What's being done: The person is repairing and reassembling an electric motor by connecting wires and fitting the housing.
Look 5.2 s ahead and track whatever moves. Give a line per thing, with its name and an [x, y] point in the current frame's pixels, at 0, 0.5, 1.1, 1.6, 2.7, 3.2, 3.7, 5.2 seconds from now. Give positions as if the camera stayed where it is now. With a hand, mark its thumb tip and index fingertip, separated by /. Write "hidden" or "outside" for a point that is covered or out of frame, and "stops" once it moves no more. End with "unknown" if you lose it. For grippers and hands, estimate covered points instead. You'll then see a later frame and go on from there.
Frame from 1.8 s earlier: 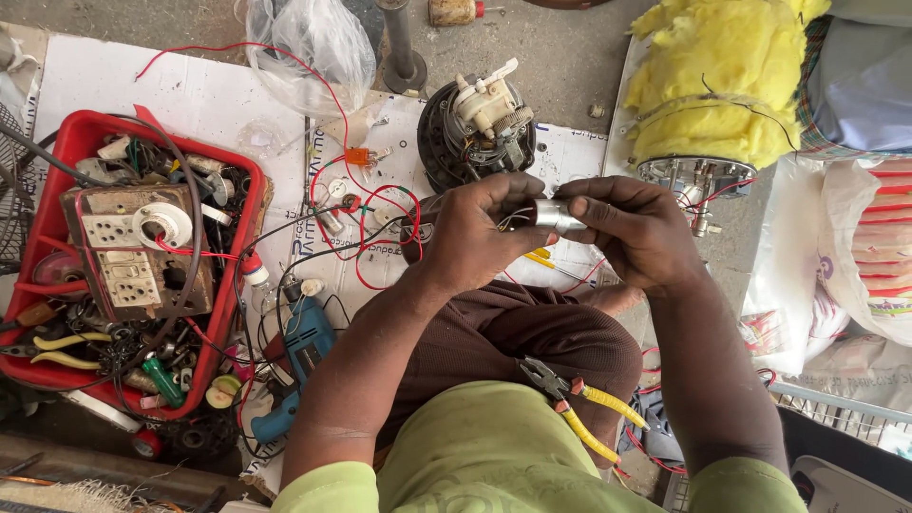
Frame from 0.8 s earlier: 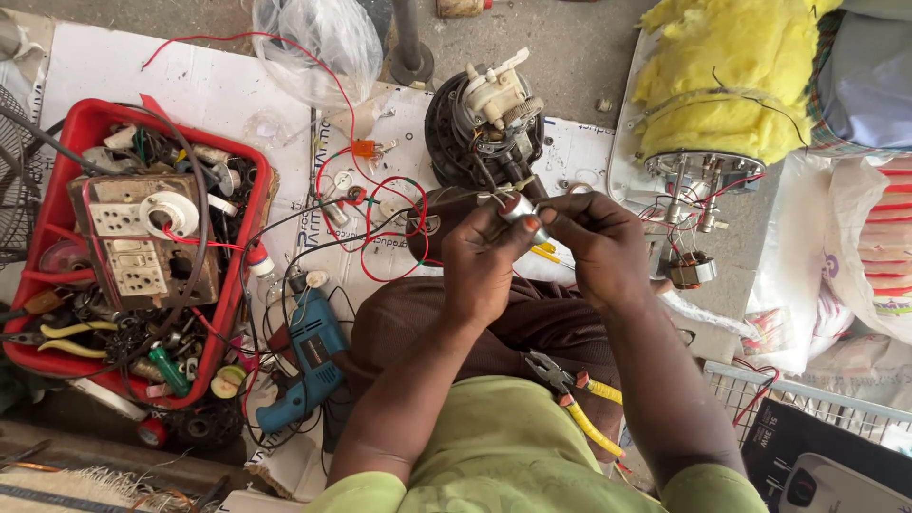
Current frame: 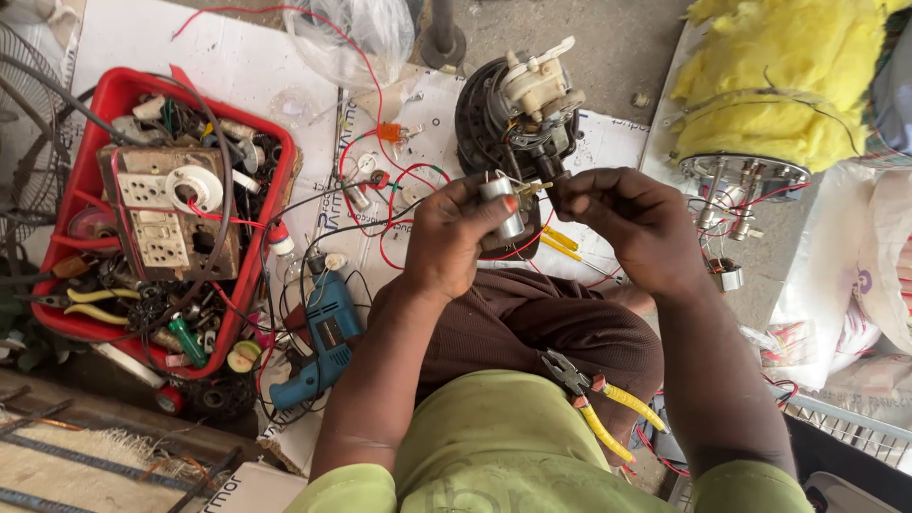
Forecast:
silver cylindrical capacitor: [502, 208] [456, 107] [493, 34] [529, 20] [537, 55] [515, 51] [564, 53] [573, 159]
electric fan motor: [520, 111] [520, 111] [520, 111] [520, 111] [530, 134] [520, 134] [538, 91] [516, 59]
left hand: [506, 202]/[504, 185] [454, 80]/[458, 79] outside/[507, 1] outside/[530, 15] [533, 77]/[547, 30] [527, 80]/[536, 30] [556, 80]/[578, 3] [560, 152]/[593, 130]
right hand: [578, 202]/[569, 188] [591, 124]/[592, 110] [545, 38]/[544, 2] [557, 26]/[553, 13] [589, 108]/[574, 115] [547, 60]/[511, 114] [589, 56]/[546, 68] [614, 149]/[602, 145]

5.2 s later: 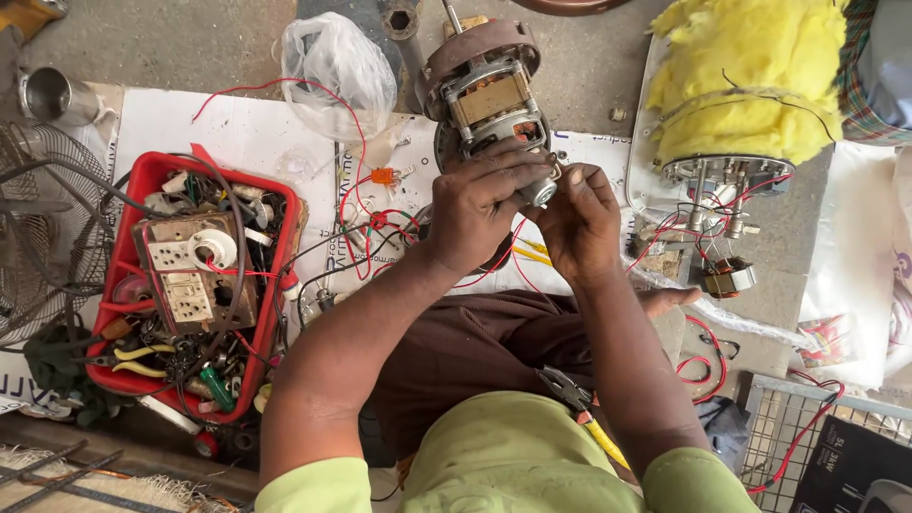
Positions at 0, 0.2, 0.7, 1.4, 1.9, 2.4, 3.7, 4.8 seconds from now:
silver cylindrical capacitor: [539, 188] [539, 189] [536, 173] [536, 173] [534, 171] [541, 171] [575, 153] [566, 148]
electric fan motor: [486, 97] [488, 98] [497, 89] [502, 86] [500, 84] [498, 83] [507, 75] [495, 58]
left hand: [524, 184]/[546, 162] [532, 189]/[554, 162] [555, 214]/[522, 147] [539, 202]/[532, 141] [522, 198]/[553, 153] [545, 200]/[556, 149] [588, 177]/[580, 123] [571, 169]/[582, 135]
right hand: [578, 173]/[568, 169] [566, 161]/[563, 165] [562, 163]/[562, 159] [560, 163]/[558, 155] [557, 165]/[555, 156] [573, 172]/[559, 141] [555, 189]/[578, 120] [605, 166]/[606, 134]

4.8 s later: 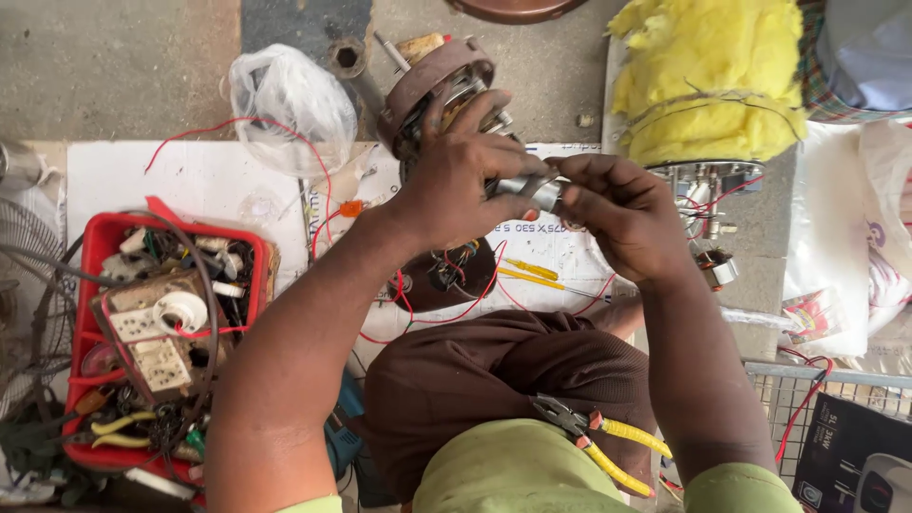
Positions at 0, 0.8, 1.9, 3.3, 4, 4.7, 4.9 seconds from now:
silver cylindrical capacitor: [530, 190] [532, 182] [526, 191] [519, 192] [519, 185] [510, 189] [514, 196]
electric fan motor: [445, 111] [462, 103] [461, 107] [466, 98] [470, 85] [461, 87] [463, 98]
left hand: [536, 213]/[544, 177] [527, 214]/[546, 169] [522, 228]/[538, 180] [518, 201]/[527, 185] [506, 192]/[517, 177] [497, 193]/[519, 177] [503, 201]/[522, 186]
right hand: [572, 201]/[569, 169] [571, 191]/[565, 173] [576, 164]/[558, 165] [603, 201]/[601, 196] [604, 194]/[605, 186] [589, 162]/[591, 154] [571, 171]/[564, 161]

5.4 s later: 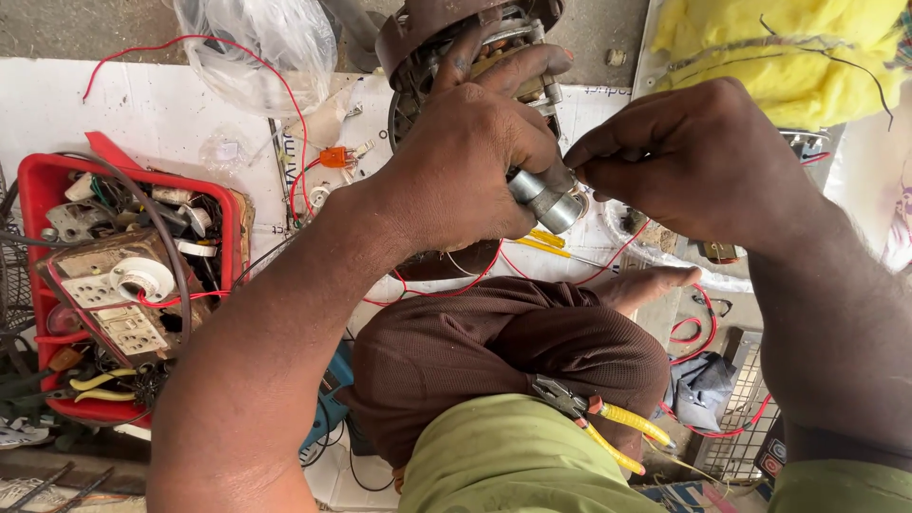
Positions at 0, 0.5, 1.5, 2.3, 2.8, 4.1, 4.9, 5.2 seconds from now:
silver cylindrical capacitor: [546, 201] [546, 202] [565, 197] [563, 185] [558, 187] [548, 188] [564, 169] [573, 172]
electric fan motor: [477, 64] [478, 70] [497, 50] [492, 41] [497, 41] [502, 39] [481, 44] [477, 51]
small metal screw: [571, 171] [574, 174] hidden [590, 165] [588, 161] [575, 164] hidden hidden
left hand: [537, 212]/[549, 195] [548, 205]/[553, 196] [546, 204]/[568, 184] [550, 200]/[563, 170] [547, 203]/[562, 175] [536, 212]/[556, 185] [569, 208]/[592, 98] [586, 210]/[591, 84]
right hand: [596, 171]/[579, 155] [599, 162]/[582, 156] [598, 157]/[597, 157] [599, 154]/[594, 157] [605, 164]/[593, 150] [598, 171]/[568, 150] [599, 141]/[608, 133] [608, 139]/[604, 130]

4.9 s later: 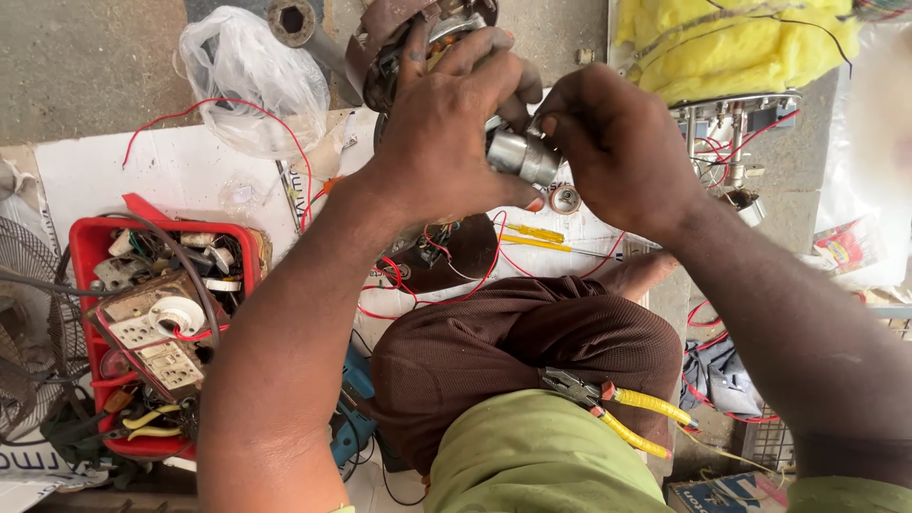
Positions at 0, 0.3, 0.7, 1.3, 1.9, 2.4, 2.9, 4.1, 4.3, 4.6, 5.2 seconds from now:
silver cylindrical capacitor: [523, 157] [528, 158] [525, 164] [529, 159] [517, 159] [516, 147] [516, 150] [520, 163] [516, 153] [514, 166] [504, 168]
electric fan motor: [428, 57] [424, 64] [411, 75] [415, 76] [407, 80] [426, 64] [456, 73] [468, 84] [461, 79] [450, 98] [428, 95]
left hand: [534, 193]/[532, 90] [548, 192]/[526, 77] [536, 192]/[528, 73] [529, 203]/[523, 60] [513, 196]/[508, 19] [512, 189]/[523, 25] [503, 199]/[535, 28] [500, 201]/[546, 45] [508, 191]/[531, 71] [513, 180]/[526, 140] [502, 171]/[510, 151]
right hand: [552, 127]/[559, 119] [556, 124]/[551, 116] [548, 138]/[547, 128] [554, 127]/[553, 117] [550, 137]/[546, 137] [540, 124]/[540, 120] [540, 125]/[535, 115] [547, 137]/[534, 131] [543, 132]/[543, 126] [547, 143]/[555, 142] [541, 144]/[553, 140]

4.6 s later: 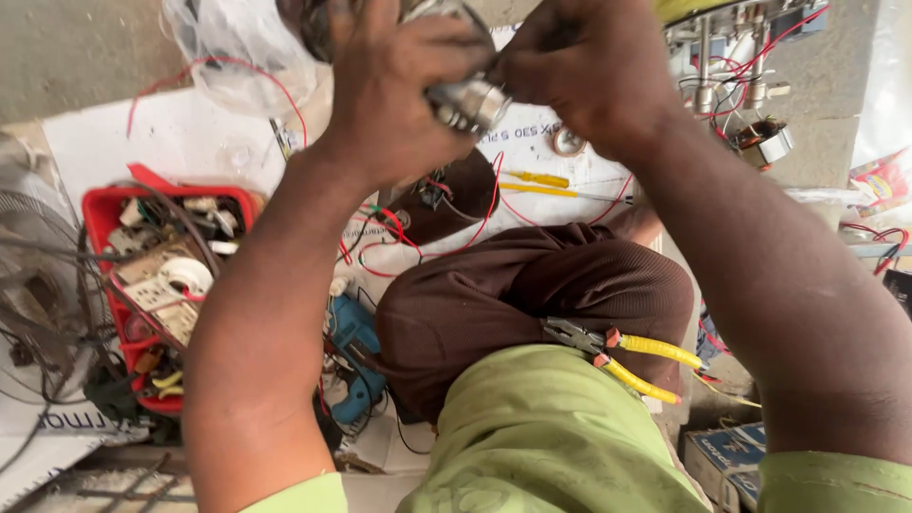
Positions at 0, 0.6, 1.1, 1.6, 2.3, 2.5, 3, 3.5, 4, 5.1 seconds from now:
silver cylindrical capacitor: [469, 101] [460, 105] [457, 109] [456, 115] [458, 121] [459, 122] [453, 122] [456, 123] [452, 122] [445, 123]
electric fan motor: [392, 29] [371, 28] outside [350, 8] [349, 7] [350, 9] [348, 9] [349, 12] [343, 5] [345, 13]
short yellow screwdriver: [540, 180] [540, 180] [517, 180] [554, 152] [473, 48] [471, 55] [451, 86] [431, 116] [438, 106] hidden
left hand: [470, 118]/[477, 70] [459, 108]/[462, 84] [465, 115]/[469, 82] [449, 131]/[467, 89] [449, 136]/[464, 95] [448, 134]/[463, 98] [450, 129]/[454, 98] [442, 130]/[455, 92] [441, 131]/[455, 104] [443, 131]/[451, 107]
right hand: [504, 74]/[512, 73] [497, 76]/[510, 71] [529, 184]/[528, 174] [559, 157]/[572, 137] [497, 68]/outside [488, 73]/[483, 27] [441, 122]/[409, 108] [444, 133]/[395, 87] [447, 118]/[423, 78] [427, 131]/[393, 81]

